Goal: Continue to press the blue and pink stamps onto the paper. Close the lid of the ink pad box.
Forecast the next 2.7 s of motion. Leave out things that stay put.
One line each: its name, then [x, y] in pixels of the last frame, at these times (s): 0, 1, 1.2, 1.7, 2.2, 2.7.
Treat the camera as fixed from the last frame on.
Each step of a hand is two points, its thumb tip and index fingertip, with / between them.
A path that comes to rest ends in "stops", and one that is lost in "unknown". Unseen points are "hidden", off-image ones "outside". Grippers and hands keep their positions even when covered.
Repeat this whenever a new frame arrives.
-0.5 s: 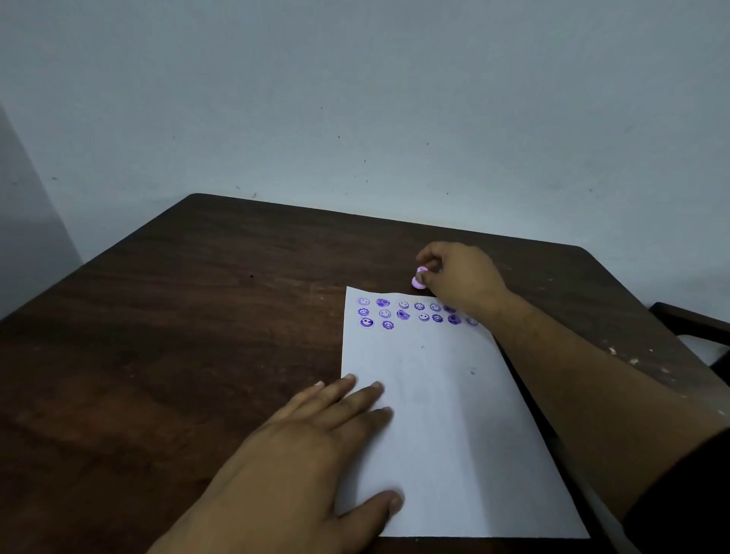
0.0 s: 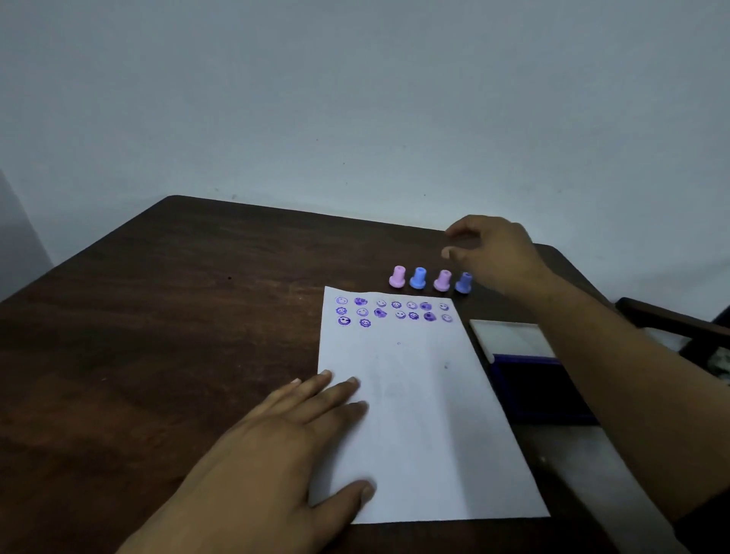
white hinged lid of the ink pad box: [512, 339] [557, 342] [582, 338] [606, 389] [600, 404] [603, 406]
left hand: [374, 493]/[379, 396] [384, 506]/[396, 417] [383, 505]/[393, 416] [388, 511]/[396, 416] [390, 508]/[399, 412] [382, 510]/[396, 417]
right hand: [447, 250]/[448, 236] [525, 308]/[519, 316] [542, 300]/[535, 300] [583, 395]/[565, 379] [570, 421]/[555, 404] [570, 418]/[554, 406]

